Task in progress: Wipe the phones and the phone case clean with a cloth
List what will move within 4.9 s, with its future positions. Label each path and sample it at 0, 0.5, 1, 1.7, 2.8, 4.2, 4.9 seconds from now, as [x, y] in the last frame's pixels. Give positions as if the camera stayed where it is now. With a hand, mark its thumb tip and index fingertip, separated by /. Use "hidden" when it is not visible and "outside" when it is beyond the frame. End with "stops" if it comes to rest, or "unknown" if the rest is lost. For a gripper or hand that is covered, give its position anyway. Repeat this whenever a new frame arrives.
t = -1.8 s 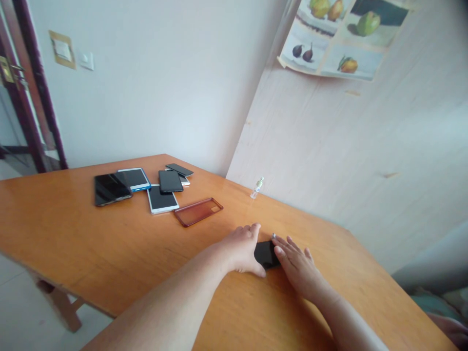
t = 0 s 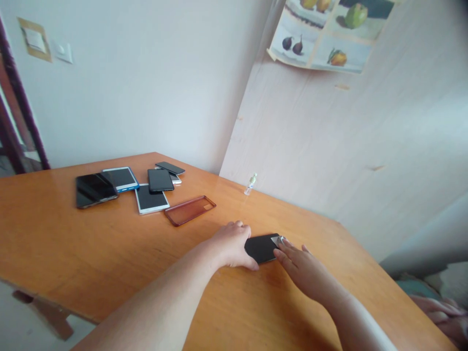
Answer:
teal smartphone with black screen: [264, 248] [267, 248] [268, 247] [264, 247] [264, 247] [267, 247] [281, 247]
small white cleaning cloth: [278, 241] [280, 244] [282, 245] [268, 245] [256, 236] [277, 238] [281, 243]
left hand: [261, 274]/[251, 243] [260, 272]/[252, 242] [259, 271]/[251, 242] [256, 270]/[251, 243] [256, 267]/[253, 221] [254, 269]/[253, 235] [252, 268]/[251, 247]
right hand: [276, 254]/[273, 242] [278, 256]/[275, 250] [281, 254]/[277, 252] [271, 260]/[264, 257] [262, 254]/[253, 241] [278, 251]/[272, 241] [280, 257]/[274, 253]

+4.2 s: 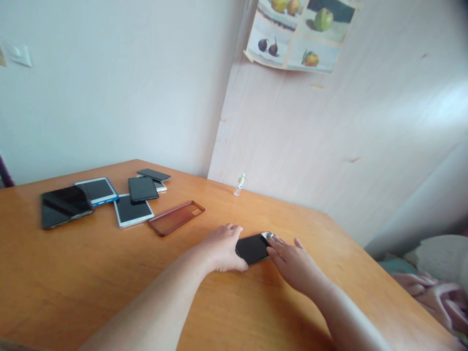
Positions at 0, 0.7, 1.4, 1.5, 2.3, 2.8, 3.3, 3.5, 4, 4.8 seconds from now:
teal smartphone with black screen: [254, 249] [267, 247] [278, 247] [281, 251] [281, 251] [281, 251] [281, 251] [281, 251] [281, 251] [272, 245]
small white cleaning cloth: [268, 237] [272, 241] [266, 236] [264, 237] [256, 229] [260, 234] [259, 238] [257, 238] [272, 238] [263, 233]
left hand: [247, 271]/[244, 236] [245, 270]/[242, 248] [251, 258]/[245, 235] [255, 248]/[250, 227] [253, 223]/[248, 228] [250, 224]/[245, 215] [261, 240]/[257, 237] [258, 237]/[253, 232] [254, 248]/[246, 229] [246, 267]/[244, 227]
right hand: [269, 249]/[263, 240] [271, 255]/[266, 252] [271, 243]/[267, 241] [269, 244]/[266, 240] [269, 235]/[260, 240] [269, 237]/[266, 243] [265, 238]/[265, 235] [269, 240]/[263, 229] [274, 239]/[271, 239] [263, 245]/[256, 237]

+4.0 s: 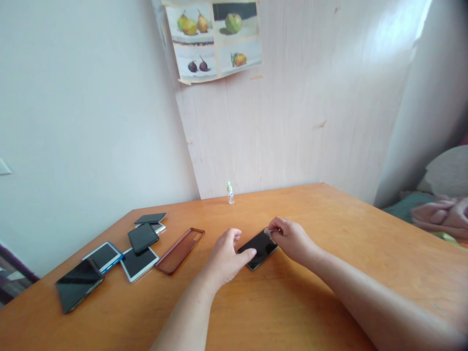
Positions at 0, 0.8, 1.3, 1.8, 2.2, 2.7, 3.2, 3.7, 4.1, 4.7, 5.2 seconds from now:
small white cleaning cloth: [271, 233] [262, 232] [249, 235] [244, 244] [248, 246] [250, 254] [258, 251] [250, 257] [270, 237] [248, 248] [243, 245]
left hand: [254, 252]/[244, 236] [255, 271]/[243, 234] [255, 269]/[237, 229] [253, 265]/[239, 231] [255, 266]/[241, 234] [255, 265]/[243, 237] [256, 268]/[244, 239] [252, 265]/[247, 244] [255, 271]/[247, 246] [257, 266]/[246, 240] [256, 265]/[245, 237]
right hand: [273, 233]/[270, 234] [265, 243]/[258, 238] [253, 249]/[248, 238] [251, 260]/[242, 248] [257, 266]/[246, 249] [263, 278]/[250, 259] [268, 269]/[257, 255] [263, 274]/[249, 260] [274, 250]/[268, 239] [258, 260]/[249, 252] [252, 262]/[242, 250]

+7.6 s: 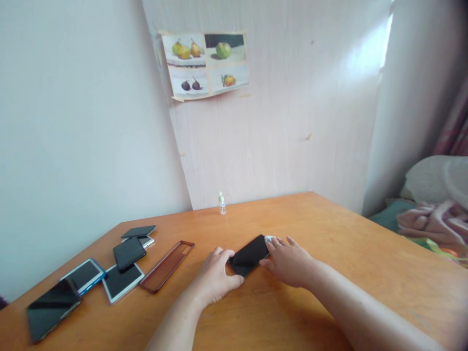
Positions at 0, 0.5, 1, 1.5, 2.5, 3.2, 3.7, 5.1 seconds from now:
small white cleaning cloth: [268, 240] [265, 244] [265, 243] [263, 238] [259, 233] [240, 252] [254, 247] [265, 244]
left hand: [240, 280]/[238, 261] [239, 281]/[238, 260] [240, 280]/[239, 258] [240, 280]/[236, 254] [242, 279]/[230, 245] [245, 283]/[231, 244] [246, 284]/[236, 251] [246, 284]/[239, 257]
right hand: [261, 262]/[265, 243] [261, 268]/[262, 246] [263, 262]/[262, 248] [262, 253]/[259, 243] [257, 246]/[255, 236] [247, 269]/[237, 257] [259, 268]/[252, 253] [268, 257]/[262, 251]

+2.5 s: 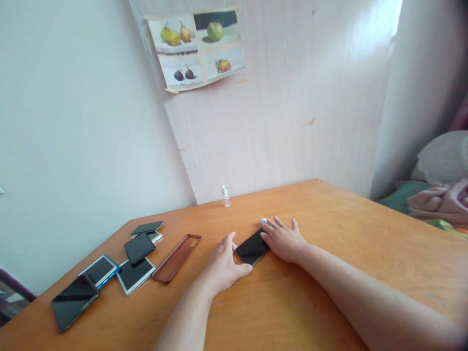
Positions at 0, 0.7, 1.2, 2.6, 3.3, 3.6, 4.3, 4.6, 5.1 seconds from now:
teal smartphone with black screen: [253, 248] [260, 241] [256, 247] [255, 247] [258, 240] [254, 250] [258, 241] [254, 250] [255, 249]
small white cleaning cloth: [264, 222] [245, 242] [259, 236] [270, 233] [240, 246] [257, 229] [240, 248] [257, 229] [267, 226]
left hand: [249, 268]/[235, 235] [252, 271]/[236, 235] [253, 272]/[242, 241] [253, 272]/[245, 247] [252, 268]/[238, 234] stops
right hand: [262, 236]/[259, 226] [253, 258]/[243, 246] [265, 256]/[257, 242] [273, 245]/[268, 239] [250, 259]/[242, 251] [261, 243]/[257, 232] [248, 264]/[241, 255] [260, 243]/[258, 232] [266, 240]/[265, 229]

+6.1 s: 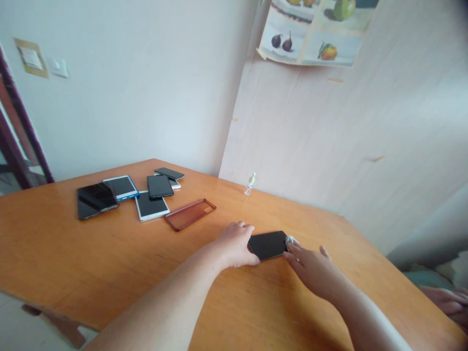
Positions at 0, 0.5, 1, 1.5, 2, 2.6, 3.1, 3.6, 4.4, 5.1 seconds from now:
teal smartphone with black screen: [268, 245] [270, 245] [274, 243] [277, 236] [277, 239] [276, 240] [283, 235] [283, 236] [277, 240] [273, 240]
small white cleaning cloth: [290, 241] [277, 244] [299, 243] [304, 235] [304, 230] [295, 231] [272, 234] [271, 236] [298, 230] [283, 230]
left hand: [259, 264]/[256, 235] [261, 267]/[257, 243] [260, 257]/[258, 243] [265, 240]/[257, 247] [266, 242]/[257, 248] [264, 243]/[255, 249] [263, 243]/[258, 249] [263, 243]/[257, 248] stops
right hand: [287, 255]/[282, 244] [279, 256]/[271, 247] [300, 242]/[298, 238] [296, 230]/[292, 229] [299, 225]/[294, 228] [293, 227]/[285, 223] [274, 238]/[264, 224] [275, 236]/[264, 225] [297, 227]/[289, 227] [290, 233]/[283, 223]

